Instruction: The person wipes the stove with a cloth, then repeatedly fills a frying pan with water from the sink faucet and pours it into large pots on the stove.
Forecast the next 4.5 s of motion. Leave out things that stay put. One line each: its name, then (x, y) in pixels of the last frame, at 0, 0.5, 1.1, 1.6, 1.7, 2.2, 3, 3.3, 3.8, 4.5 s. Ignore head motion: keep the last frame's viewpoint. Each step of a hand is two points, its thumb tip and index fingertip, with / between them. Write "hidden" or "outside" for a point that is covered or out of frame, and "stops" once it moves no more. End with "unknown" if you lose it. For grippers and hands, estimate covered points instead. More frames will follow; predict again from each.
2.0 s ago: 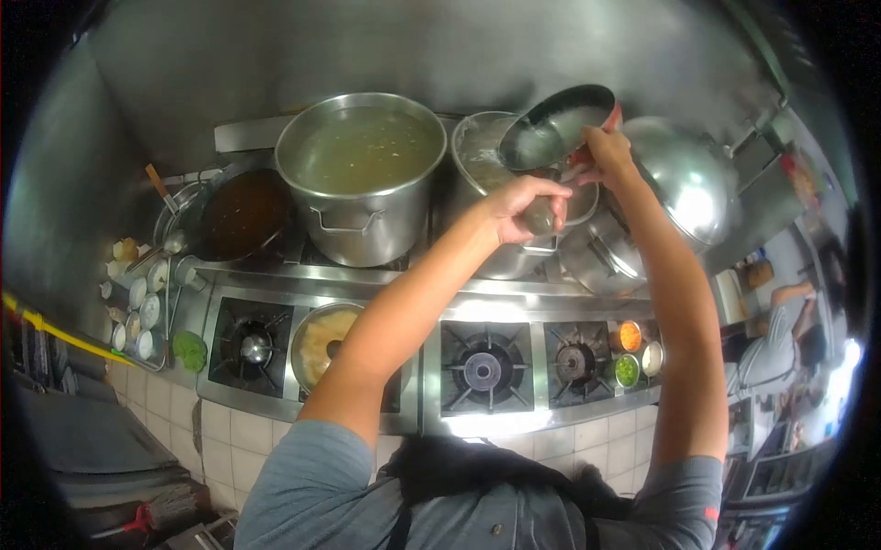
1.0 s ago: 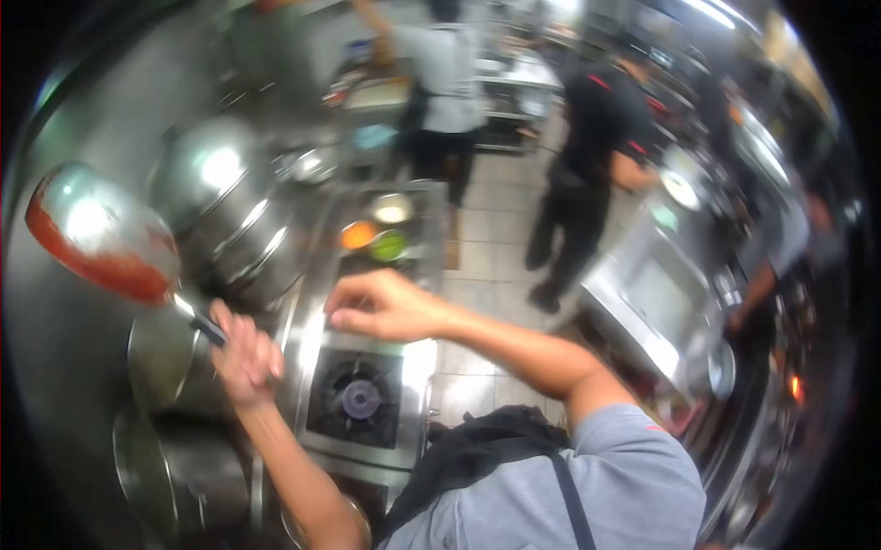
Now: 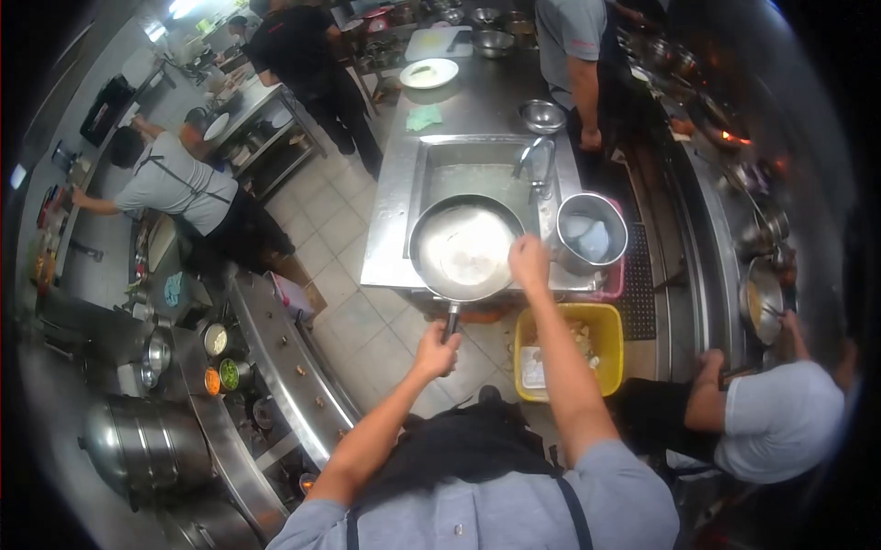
frying pan with red exterior and black handle: (467, 247) (464, 249) (486, 243) (474, 250) (474, 255) (460, 261) (444, 265) (444, 269) stops
brass stove knob: hidden (338, 431) (338, 431) (338, 431) (338, 431) (338, 431) (338, 431) (311, 419) (304, 420) (297, 424)
left hand: (458, 335)/(453, 332) (463, 340)/(453, 335) (490, 351)/(478, 326) (385, 429)/(383, 432) (387, 447)/(387, 451) (408, 472)/(414, 474) (351, 426)/(355, 431) (341, 429)/(348, 429) stops
right hand: (515, 243)/(517, 245) (523, 184)/(522, 187) (489, 313)/(495, 312) (486, 305)/(480, 318) (487, 305)/(481, 322) (473, 306)/(470, 323) (473, 309)/(467, 322) (469, 312)/(465, 324) stops

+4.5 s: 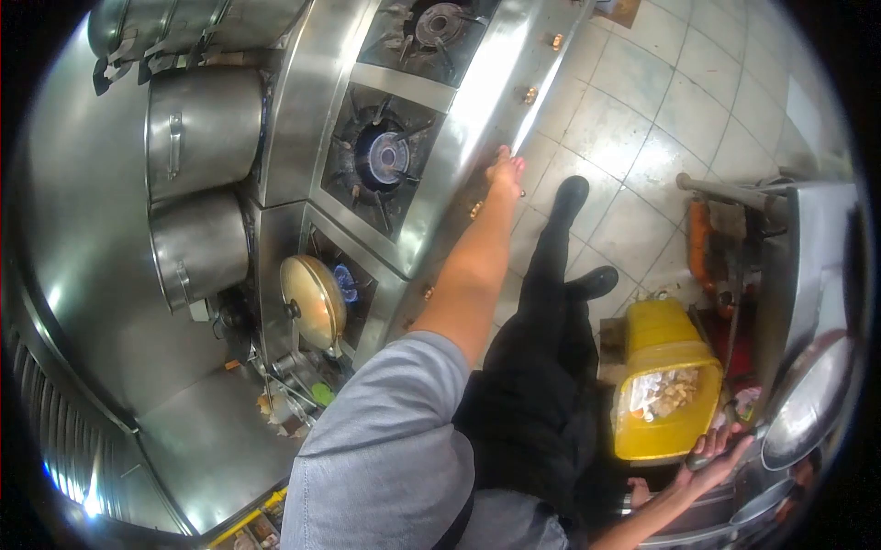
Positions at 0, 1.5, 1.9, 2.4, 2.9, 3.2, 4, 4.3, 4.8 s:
frying pan with red exterior and black handle: (807, 401) (805, 436) hidden hidden hidden hidden (784, 472) (780, 476) (786, 468)
brass stove knob: (502, 153) hidden (474, 212) stops
left hand: (506, 145)/(511, 155) (509, 280)/(500, 288) (541, 261)/(542, 262) (589, 269)/(583, 264) (544, 272)/(540, 270) (575, 274)/(569, 269) (550, 276)/(544, 272) (512, 294)/(506, 296) (521, 285)/(517, 283)
right hand: (751, 436)/(737, 422) (754, 445)/(741, 418) (752, 463)/(735, 451) (752, 456)/(737, 445) (754, 457)/(738, 447) (753, 457)/(737, 447) (747, 437)/(729, 451) (746, 436)/(728, 455) (748, 428)/(730, 449)

